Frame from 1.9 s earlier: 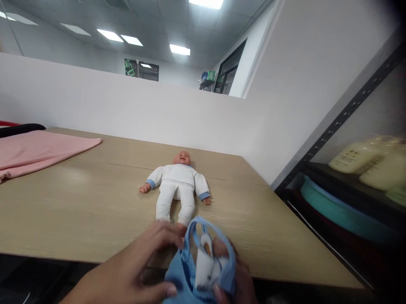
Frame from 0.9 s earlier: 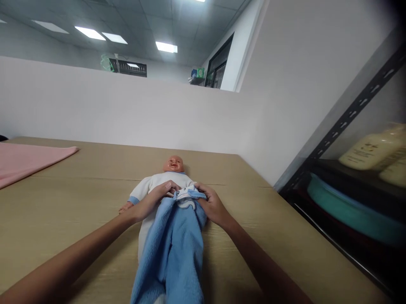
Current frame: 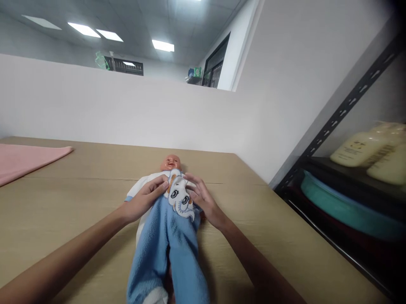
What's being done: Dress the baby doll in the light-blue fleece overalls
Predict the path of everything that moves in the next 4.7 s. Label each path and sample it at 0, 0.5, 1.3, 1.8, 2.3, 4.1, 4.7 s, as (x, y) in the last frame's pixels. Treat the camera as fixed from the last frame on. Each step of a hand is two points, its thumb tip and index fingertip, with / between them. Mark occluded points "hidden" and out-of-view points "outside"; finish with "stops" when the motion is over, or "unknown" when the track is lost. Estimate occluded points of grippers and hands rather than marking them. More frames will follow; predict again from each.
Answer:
light-blue fleece overalls: (169, 230) (174, 236) (179, 239) (174, 243) (181, 234) (158, 287) (162, 298)
left hand: (170, 181)/(168, 192) (176, 212)/(185, 182) (157, 241)/(148, 233) (165, 220)/(166, 228) (162, 227)/(162, 235) (139, 279)/(150, 264) (138, 280)/(138, 268)
right hand: (191, 191)/(185, 176) (190, 201)/(181, 191) (184, 214)/(175, 203) (187, 269)/(165, 233) unknown

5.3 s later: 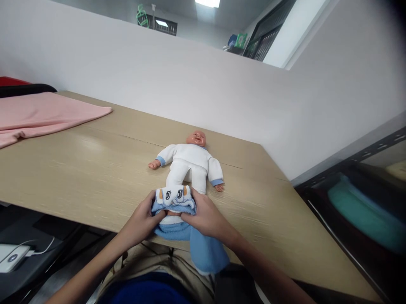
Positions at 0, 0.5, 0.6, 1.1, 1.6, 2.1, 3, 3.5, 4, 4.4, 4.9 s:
light-blue fleece overalls: (184, 225) (184, 224) (185, 222) (191, 201) (193, 201) (198, 201) (202, 202) (200, 196) (196, 191) (199, 190) (198, 196)
left hand: (165, 209)/(168, 195) (167, 212)/(170, 195) (166, 208)/(170, 193) (170, 196)/(169, 194) (187, 175)/(185, 164) (201, 191)/(199, 187) (194, 200)/(201, 198) (203, 190)/(207, 192) (193, 190)/(200, 185) (198, 185)/(200, 184) (211, 186)/(212, 182)
right hand: (179, 213)/(180, 199) (183, 218)/(183, 206) (184, 212)/(185, 205) (185, 196)/(182, 183) (207, 185)/(200, 183) (207, 197)/(205, 201) (224, 209)/(203, 197) (225, 219)/(202, 204) (218, 194)/(212, 198) (224, 198)/(215, 195) (213, 187)/(213, 184)

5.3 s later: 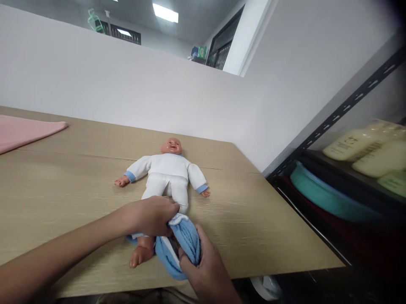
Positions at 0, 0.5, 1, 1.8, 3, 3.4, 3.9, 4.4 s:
light-blue fleece overalls: (173, 243) (176, 239) (178, 224) (173, 213) (173, 199) (173, 197) (173, 192) (172, 196)
right hand: (177, 253)/(182, 229) (189, 243)/(192, 232) (198, 229)/(198, 219) (193, 194)/(195, 197) (187, 185)/(190, 189) (188, 182)/(191, 187) (179, 172)/(177, 172) (193, 176)/(188, 178)

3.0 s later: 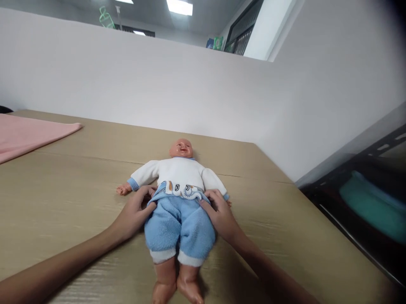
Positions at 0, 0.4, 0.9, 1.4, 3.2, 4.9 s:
left hand: (157, 201)/(156, 200) (157, 185)/(155, 186) (166, 179)/(166, 180) (159, 185)/(162, 183) (166, 203)/(167, 190) (163, 192)/(166, 190)
right hand: (199, 199)/(201, 204) (200, 198)/(203, 202) (188, 185)/(186, 183) (205, 189)/(200, 188) (209, 192)/(204, 187) (212, 192)/(207, 186)

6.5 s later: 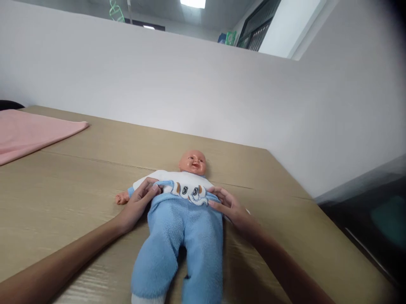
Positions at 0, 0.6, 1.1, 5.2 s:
light-blue fleece overalls: (184, 232) (184, 226) (183, 222) (182, 226)
left hand: (158, 185)/(159, 189) (160, 187)/(160, 193) (156, 192)/(159, 193) (168, 181)/(170, 176)
right hand: (207, 200)/(207, 193) (193, 171)/(201, 177) (149, 186)/(143, 184) unknown

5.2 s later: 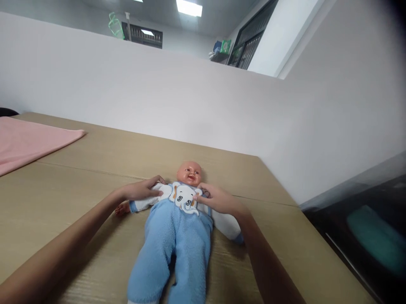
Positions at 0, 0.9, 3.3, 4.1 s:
light-blue fleece overalls: (176, 236) (177, 247) (177, 246) (180, 244)
left hand: (164, 193)/(166, 186) (211, 207)/(208, 206) (194, 193)/(197, 190) (174, 195)/(177, 191)

